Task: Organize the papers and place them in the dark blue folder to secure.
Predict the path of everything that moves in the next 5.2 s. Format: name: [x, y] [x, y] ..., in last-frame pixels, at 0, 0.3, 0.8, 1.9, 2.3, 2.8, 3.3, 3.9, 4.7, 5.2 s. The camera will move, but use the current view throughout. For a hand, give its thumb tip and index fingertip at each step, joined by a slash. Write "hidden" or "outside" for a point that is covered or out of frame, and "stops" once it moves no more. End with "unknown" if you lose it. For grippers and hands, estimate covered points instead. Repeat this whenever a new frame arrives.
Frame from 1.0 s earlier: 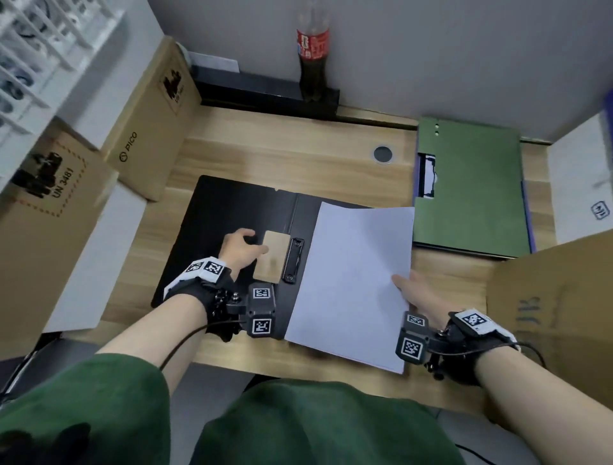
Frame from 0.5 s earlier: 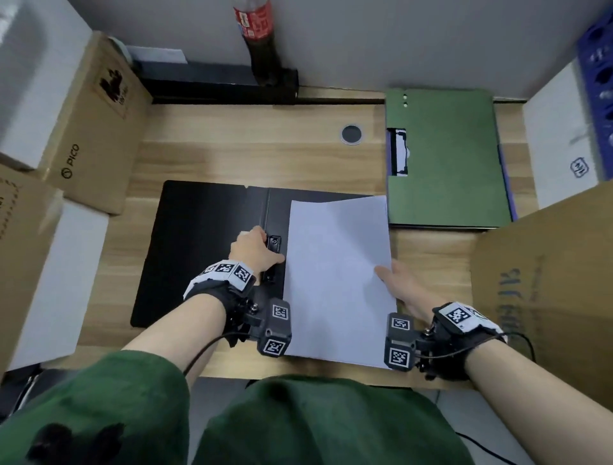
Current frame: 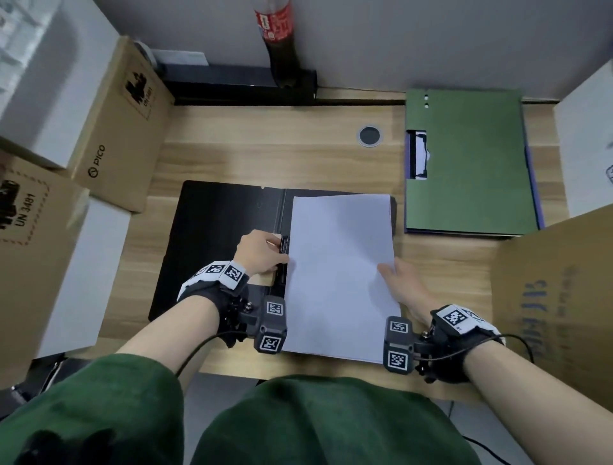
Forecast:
dark blue clip folder with black interior: [272, 257] [273, 257] [271, 259] [263, 255] [245, 254] [195, 253] [309, 264] [316, 257] [384, 179] [463, 163]
stack of white papers: [341, 275] [343, 274] [335, 274] [305, 260] [305, 260] [305, 260] hidden hidden hidden hidden
left hand: [290, 260]/[286, 250] [284, 258]/[284, 249] [284, 262]/[283, 250] [241, 254]/[244, 245] [168, 278]/[158, 268] [136, 237]/[174, 240] [281, 260]/[291, 256] [266, 281]/[271, 268] [327, 204]/[329, 187] [305, 205]/[307, 190]
right hand: [382, 264]/[373, 258] [384, 263]/[377, 268] [376, 264]/[368, 255] [336, 271]/[332, 266] [276, 265]/[278, 257] [222, 245]/[216, 251] [368, 276]/[368, 257] [368, 304]/[362, 302] [359, 249]/[362, 233] [426, 218]/[433, 206]

